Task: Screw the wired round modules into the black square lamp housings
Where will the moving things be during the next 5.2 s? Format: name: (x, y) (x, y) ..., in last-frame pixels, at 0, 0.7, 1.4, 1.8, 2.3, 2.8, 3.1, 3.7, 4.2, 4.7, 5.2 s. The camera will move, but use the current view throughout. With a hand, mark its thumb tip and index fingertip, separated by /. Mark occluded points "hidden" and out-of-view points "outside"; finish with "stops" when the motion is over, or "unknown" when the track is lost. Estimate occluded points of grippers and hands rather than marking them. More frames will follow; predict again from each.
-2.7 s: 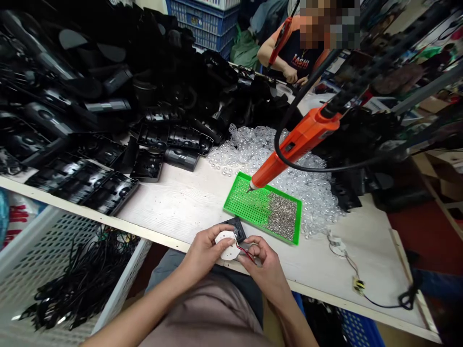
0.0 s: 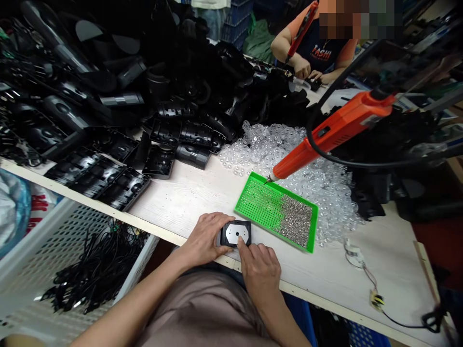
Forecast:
orange electric screwdriver: (329, 132) (329, 132) (329, 132) (329, 132) (329, 132) (329, 132) (329, 132) (329, 132) (332, 116) (312, 165) (283, 167)
small round white cap: hidden hidden hidden (247, 230) (244, 228) (235, 229) (234, 228) (239, 229) stops
left hand: (228, 247)/(235, 221) (230, 233)/(233, 220) (230, 231)/(233, 219) (230, 232)/(231, 217) (229, 232)/(231, 216) (225, 233)/(231, 214) (224, 231)/(231, 212) (238, 238)/(241, 219) (238, 232)/(241, 222) stops
right hand: (246, 247)/(239, 239) (242, 255)/(238, 259) (277, 259)/(261, 244) (246, 233)/(249, 232) (243, 232)/(247, 232) (237, 234)/(233, 227) (235, 235)/(232, 227) (248, 239)/(239, 223) (274, 153)/(306, 128) (292, 185)/(281, 170) (274, 187)/(261, 188)

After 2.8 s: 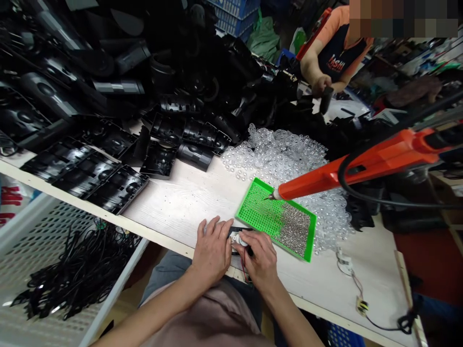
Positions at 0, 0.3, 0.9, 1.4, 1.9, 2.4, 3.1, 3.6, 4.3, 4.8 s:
orange electric screwdriver: (358, 167) (358, 167) (358, 167) (376, 141) (345, 190) (306, 184) (350, 225) (330, 234) (332, 196) (297, 186)
left hand: (227, 240)/(234, 221) (227, 238)/(234, 219) (240, 246)/(245, 226) (241, 240)/(244, 229) stops
right hand: (241, 243)/(238, 236) (239, 244)/(237, 235) (251, 248)/(243, 231) (292, 166)/(326, 143) (309, 201)/(295, 183) (288, 201)/(270, 197) (334, 248)/(302, 195) (302, 254)/(283, 211) (298, 210)/(281, 191) (271, 195)/(264, 183)

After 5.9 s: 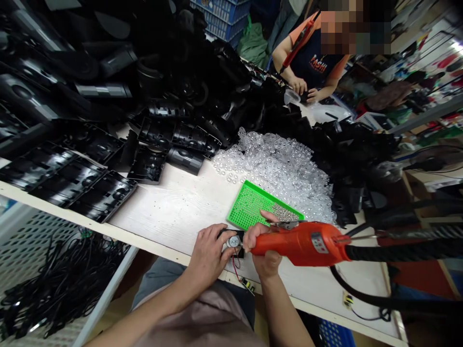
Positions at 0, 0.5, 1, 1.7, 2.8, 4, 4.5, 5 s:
orange electric screwdriver: (300, 244) (291, 215) (284, 194) (329, 226) (288, 256) (346, 207) (294, 238) (291, 250)
left hand: (233, 245)/(235, 234) (231, 246)/(236, 236) (229, 246)/(227, 225) stops

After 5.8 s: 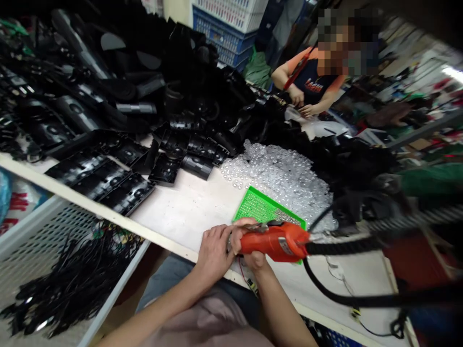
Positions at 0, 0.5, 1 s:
orange electric screwdriver: (273, 241) (281, 181) (281, 181)
right hand: (256, 255)/(237, 231) (243, 241)/(247, 228) (244, 242)/(241, 239)

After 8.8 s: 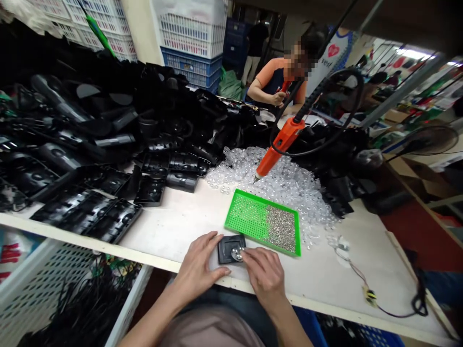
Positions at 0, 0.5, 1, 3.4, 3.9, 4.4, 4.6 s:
clear round plastic lens: (238, 254) (230, 247) (229, 248) hidden (233, 246) stops
white round wired module: (343, 254) (343, 254) (343, 254) (420, 264) (335, 255) (256, 264) (254, 270)
left hand: (224, 266)/(222, 236) (219, 255)/(226, 232) (219, 247)/(228, 233) unknown
right hand: (251, 259)/(241, 252) (229, 258)/(232, 246) (229, 248)/(232, 257) (438, 265)/(430, 258) (350, 259)/(335, 245) (267, 279)/(264, 251) (264, 277)/(256, 265)

